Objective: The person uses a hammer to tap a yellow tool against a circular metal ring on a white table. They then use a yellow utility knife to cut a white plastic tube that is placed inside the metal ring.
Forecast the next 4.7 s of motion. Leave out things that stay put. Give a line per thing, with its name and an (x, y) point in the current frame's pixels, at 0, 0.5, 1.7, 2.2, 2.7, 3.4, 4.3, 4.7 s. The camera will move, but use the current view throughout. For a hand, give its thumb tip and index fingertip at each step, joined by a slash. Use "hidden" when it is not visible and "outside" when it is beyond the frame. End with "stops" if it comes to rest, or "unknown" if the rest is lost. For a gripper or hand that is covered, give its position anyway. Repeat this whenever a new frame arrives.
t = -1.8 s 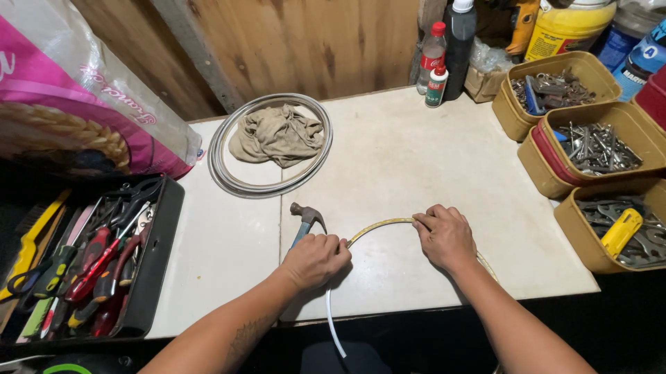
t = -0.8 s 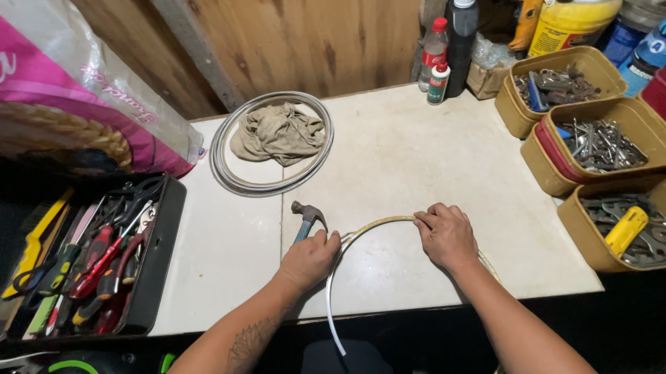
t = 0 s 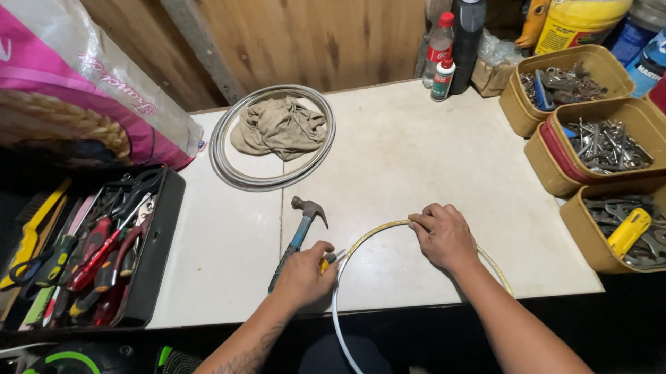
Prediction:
left hand: (336, 266)/(332, 250) (340, 266)/(339, 261) (345, 260)/(341, 259) (349, 264)/(343, 251) (350, 248)/(342, 249) (337, 270)/(343, 251) (352, 249)/(345, 249) (354, 247)/(348, 250)

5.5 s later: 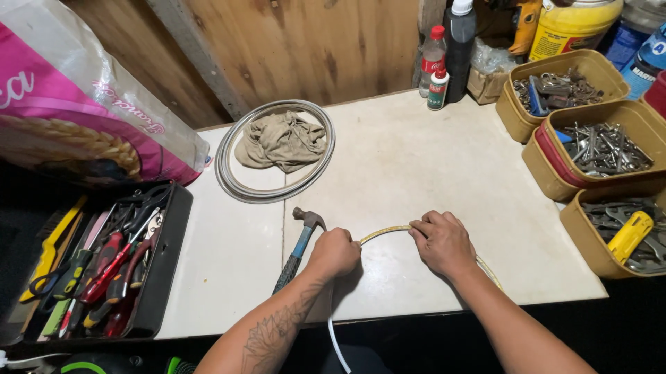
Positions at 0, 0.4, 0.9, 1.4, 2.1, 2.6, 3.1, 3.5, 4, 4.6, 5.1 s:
yellow utility knife: hidden (353, 242) (358, 243) (357, 242) (355, 240) (344, 239) (330, 268) (363, 311) (353, 246) stops
left hand: (354, 244)/(348, 249) (358, 246)/(350, 248) (358, 249)/(355, 247) (357, 238)/(354, 242) (360, 242)/(354, 244) (352, 246)/(349, 236) (348, 273)/(345, 264) (387, 316)/(384, 317) (354, 249)/(359, 240) stops

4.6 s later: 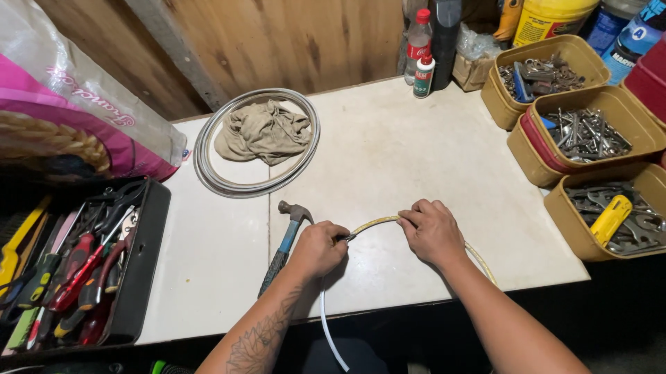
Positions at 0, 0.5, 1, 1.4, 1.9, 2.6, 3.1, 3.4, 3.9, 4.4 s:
yellow utility knife: (342, 239) (343, 238) (350, 234) (348, 233) (346, 233) (356, 228) (355, 231) (354, 228) (339, 240) (359, 227)
left hand: (344, 242)/(350, 233) (343, 242)/(348, 234) (346, 241)/(350, 237) (349, 234)/(348, 236) (351, 236)/(350, 234) (356, 235)/(358, 225) (354, 236)/(352, 229) (357, 236)/(352, 225) (349, 246)/(350, 231) (360, 233)/(359, 224)

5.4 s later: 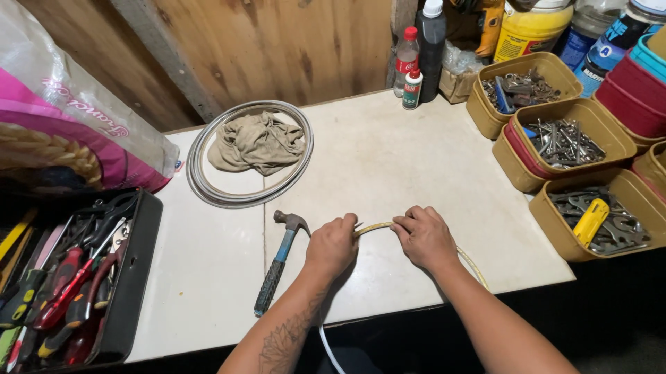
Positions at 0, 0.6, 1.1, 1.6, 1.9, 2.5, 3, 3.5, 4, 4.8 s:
yellow utility knife: (355, 229) (349, 234) (344, 237) (339, 241) (339, 241) (341, 239) (344, 238) (350, 235) stops
left hand: (352, 236)/(352, 224) (352, 243)/(352, 225) (363, 263)/(364, 257) (343, 243)/(346, 236) (343, 243)/(347, 236) (344, 243)/(346, 237) (347, 243)/(349, 236) (349, 241)/(349, 238) (357, 230)/(355, 232) (350, 236)/(348, 239)

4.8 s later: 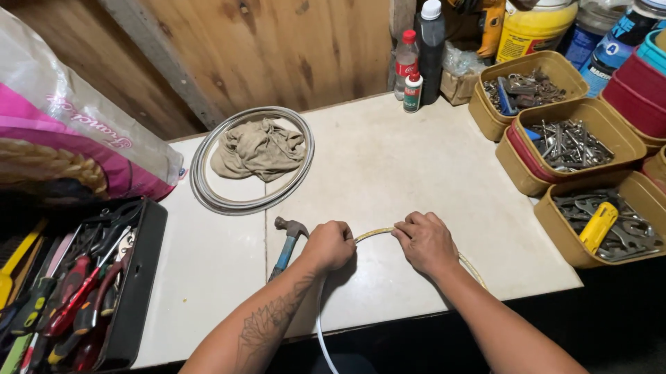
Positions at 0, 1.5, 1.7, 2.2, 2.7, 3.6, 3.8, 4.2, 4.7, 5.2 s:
yellow utility knife: (349, 239) (356, 232) (363, 233) (345, 229) (357, 234) (347, 237) (348, 239) (356, 291) (345, 244) (344, 242)
left hand: (351, 241)/(349, 244) (359, 238)/(354, 238) (361, 240)/(352, 236) (346, 238)/(346, 232) (355, 243)/(352, 239) (345, 246)/(348, 237) (346, 248)/(348, 240) (366, 297)/(371, 296) (349, 248)/(350, 239) (347, 245)/(351, 239)

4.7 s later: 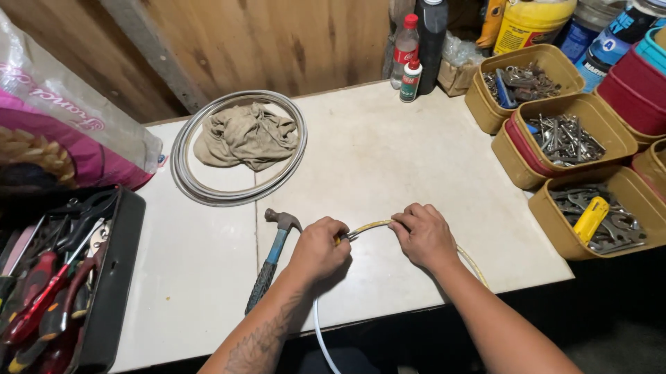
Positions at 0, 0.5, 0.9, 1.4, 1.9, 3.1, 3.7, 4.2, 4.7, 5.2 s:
yellow utility knife: (341, 238) (340, 236) (346, 234) (348, 236) (349, 235) hidden (353, 228) (350, 222) (349, 221) (349, 301)
left hand: (346, 243)/(347, 233) (343, 240)/(348, 233) (344, 240)/(350, 232) (346, 244)/(351, 241) (347, 241)/(350, 238) (361, 225)/(357, 229) (356, 232)/(348, 229) (357, 231)/(353, 223) (356, 230)/(352, 219) (367, 301)/(364, 294)

